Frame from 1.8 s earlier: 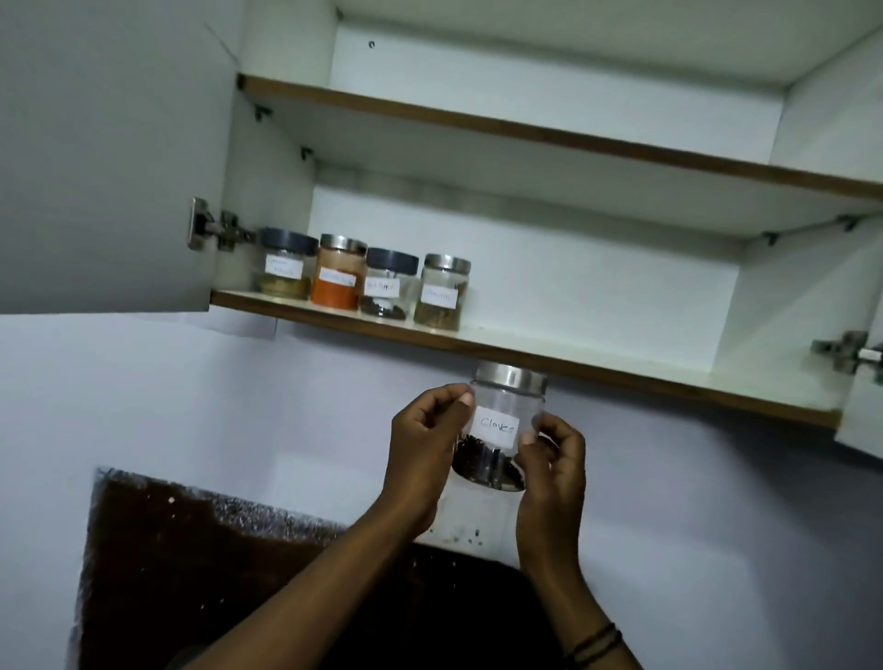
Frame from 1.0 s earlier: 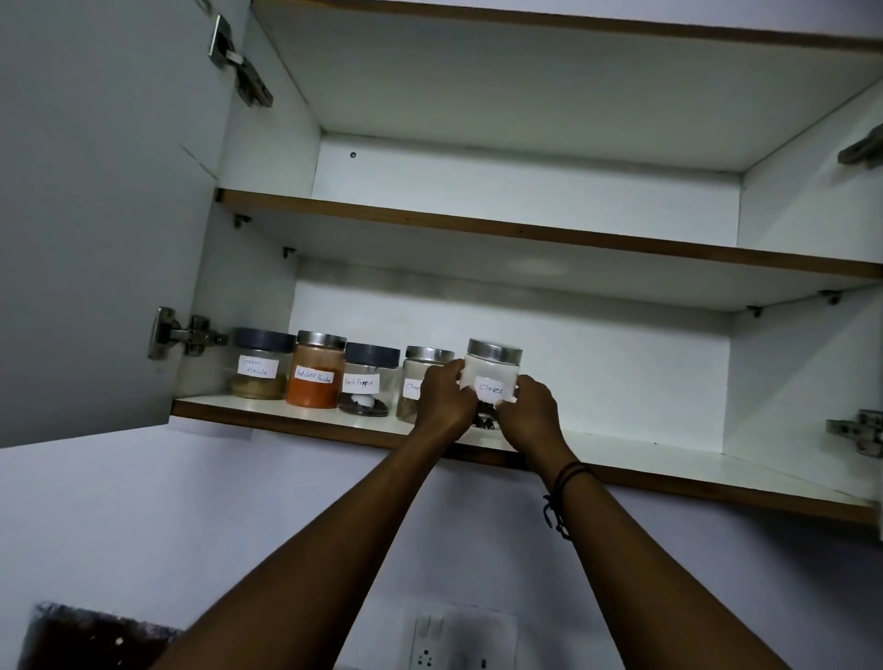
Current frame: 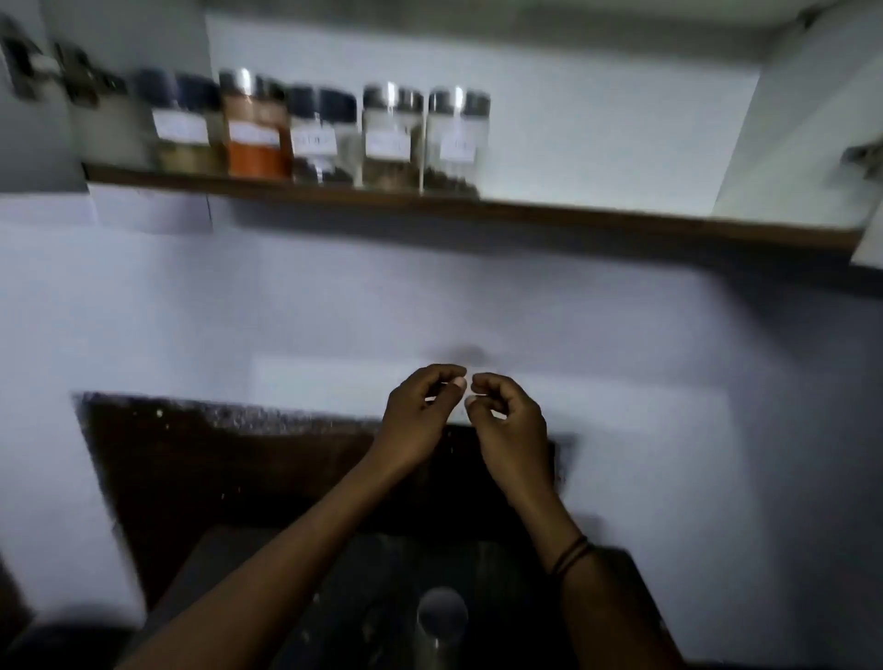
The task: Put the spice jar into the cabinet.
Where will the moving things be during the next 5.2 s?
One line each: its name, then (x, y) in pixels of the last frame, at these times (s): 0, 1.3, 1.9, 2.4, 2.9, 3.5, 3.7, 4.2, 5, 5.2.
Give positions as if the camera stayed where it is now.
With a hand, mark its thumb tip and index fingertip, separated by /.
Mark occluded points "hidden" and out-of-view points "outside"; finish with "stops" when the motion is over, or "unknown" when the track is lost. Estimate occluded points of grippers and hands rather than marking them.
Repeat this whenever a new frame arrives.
steel-lidded cinnamon jar: (440, 630) (452, 619) outside (457, 650) (482, 415) (553, 120) (543, 129) (524, 147) hidden hidden
left hand: (456, 380)/(468, 373) (420, 585)/(430, 600) (446, 629)/(445, 633) (435, 604)/(438, 613) (459, 375)/(455, 380) (524, 108)/(511, 104) (516, 125)/(516, 114) (502, 172)/(505, 169) (567, 497)/(582, 489) (580, 621)/(593, 619)
right hand: (473, 398)/(471, 377) (454, 608)/(481, 570) (489, 615)/(452, 625) (491, 595)/(466, 603) (495, 409)/(486, 375) (584, 116)/(588, 108) (567, 127)/(570, 124) (533, 186)/(544, 157) (580, 506)/(570, 483) (590, 631)/(584, 609)

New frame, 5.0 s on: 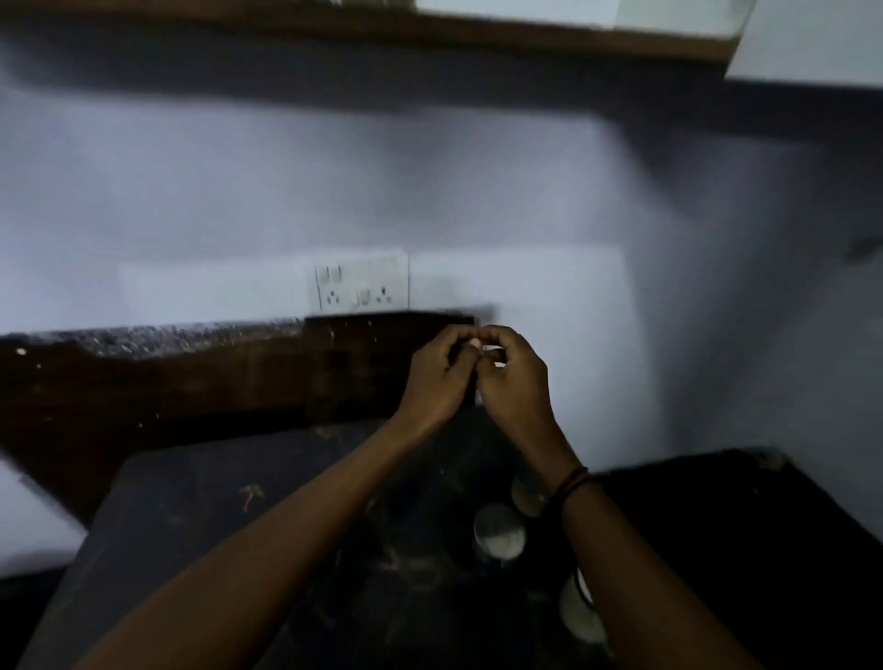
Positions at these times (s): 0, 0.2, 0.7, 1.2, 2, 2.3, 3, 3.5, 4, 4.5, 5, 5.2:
steel-lidded black pepper jar: (498, 539) (498, 539) (498, 550) (495, 550) (472, 542) (479, 530) (517, 189) outside outside stops
left hand: (469, 346)/(483, 338) (491, 449)/(502, 446) (502, 529)/(488, 523) (486, 525)/(489, 523) (449, 480)/(473, 504) (443, 496)/(473, 506) (481, 159)/(506, 162) outside outside outside (570, 300)/(586, 305) (603, 446)/(613, 456)
right hand: (481, 353)/(472, 334) (499, 455)/(495, 440) (483, 567)/(513, 526) (476, 566)/(508, 539) (461, 576)/(494, 523) (472, 546)/(497, 514) (547, 211)/(560, 182) outside outside outside (568, 319)/(567, 301) (602, 459)/(595, 442)

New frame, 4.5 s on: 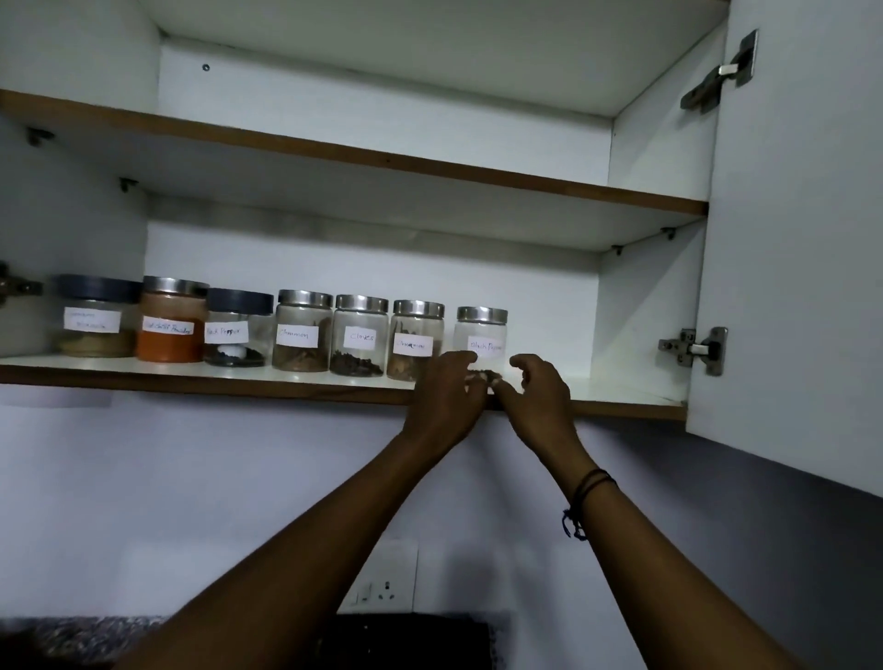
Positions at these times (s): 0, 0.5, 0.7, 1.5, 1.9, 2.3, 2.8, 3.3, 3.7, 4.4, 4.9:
steel-lidded green fennel jar: outside outside outside outside outside outside outside outside outside (586, 361) (547, 352)
left hand: (478, 377)/(474, 359) (586, 664)/(606, 667) outside outside outside outside outside outside outside (555, 348)/(552, 336) (541, 366)/(537, 358)
right hand: (496, 380)/(511, 361) outside/(584, 661) outside outside outside outside outside outside outside (602, 365)/(614, 354) (563, 356)/(565, 351)

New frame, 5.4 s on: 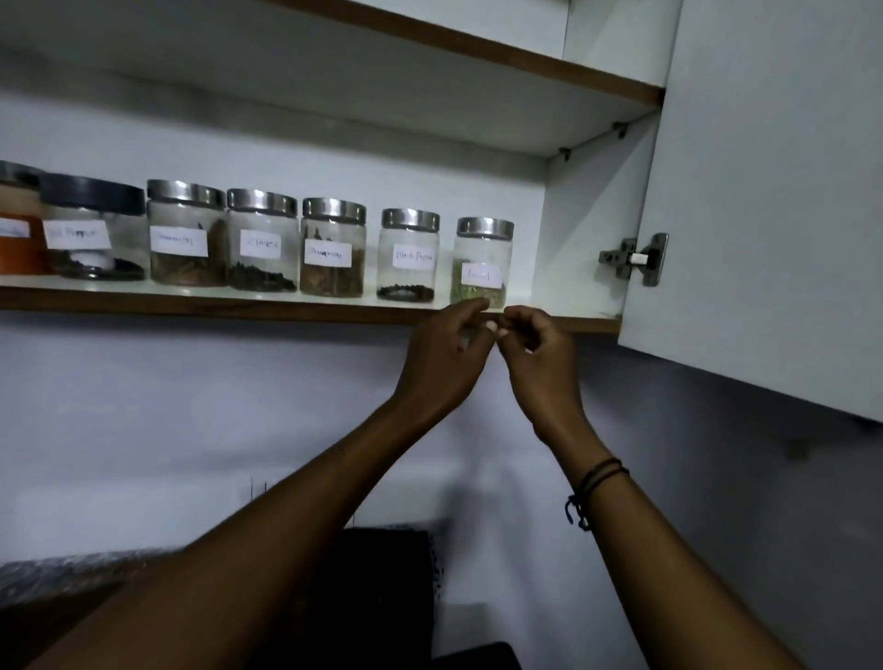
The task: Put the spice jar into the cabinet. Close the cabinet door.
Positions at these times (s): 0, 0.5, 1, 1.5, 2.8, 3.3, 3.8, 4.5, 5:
dark-lidded coriander powder jar: outside outside outside outside outside (566, 377) (577, 265) (556, 268) (575, 258)
left hand: (490, 322)/(491, 301) outside outside outside outside/(465, 665) (545, 365)/(524, 341) (566, 283)/(552, 268) (576, 293)/(541, 271) (831, 150)/(811, 139)
right hand: (501, 330)/(501, 312) outside outside outside outside (593, 400)/(602, 369) (591, 293)/(595, 267) (573, 296)/(572, 279) (791, 190)/(785, 147)

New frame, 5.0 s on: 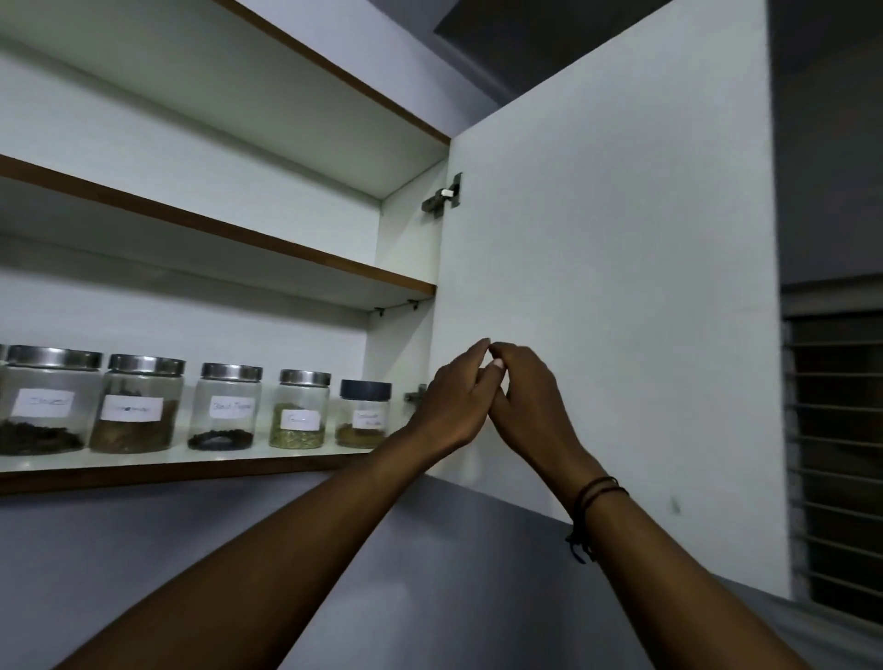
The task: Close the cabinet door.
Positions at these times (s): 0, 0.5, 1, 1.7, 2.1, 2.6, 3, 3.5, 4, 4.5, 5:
right-hinged wooden cabinet door: (600, 290) (581, 291) (577, 270) (314, 267) (274, 273) (278, 274) (280, 270) (287, 258) stops
left hand: (499, 357)/(499, 344) (732, 331)/(715, 300) (732, 267)/(679, 216) (137, 287)/(138, 239) (109, 303)/(123, 264) (109, 306)/(119, 269) (101, 319)/(129, 288) outside unknown
right hand: (488, 376)/(484, 349) (715, 335)/(762, 289) (689, 305)/(721, 266) (111, 367)/(134, 280) (112, 382)/(117, 298) (121, 384)/(120, 301) (106, 386)/(119, 308) outside unknown

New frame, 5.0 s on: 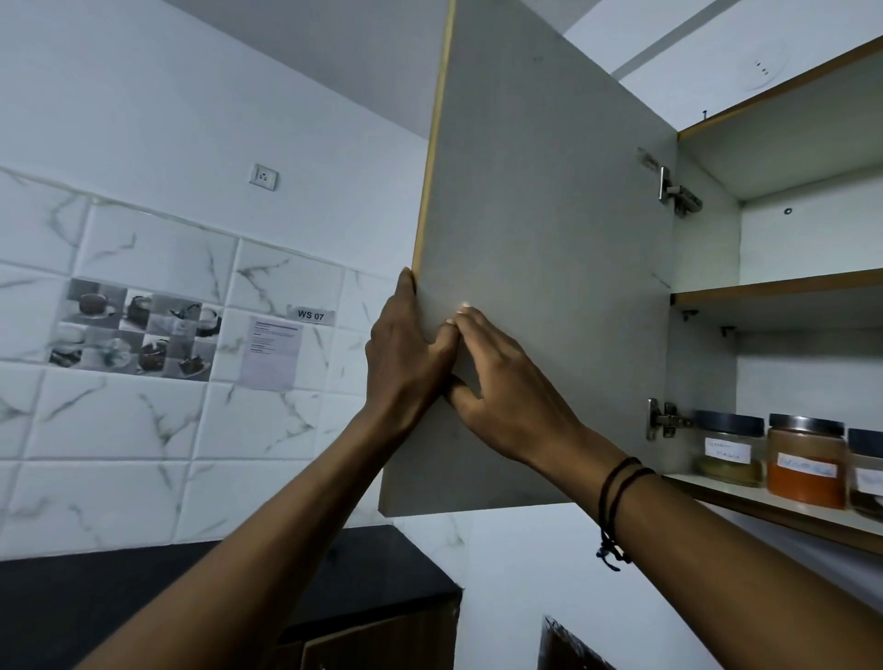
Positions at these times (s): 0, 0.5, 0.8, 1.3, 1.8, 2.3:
left-hinged wooden cabinet door: (541, 276) (641, 275) (841, 300) outside (858, 314) (841, 323)
left hand: (450, 314)/(406, 266) (626, 281)/(598, 216) outside outside outside outside
right hand: (447, 374)/(453, 311) (631, 337)/(602, 291) outside outside outside outside

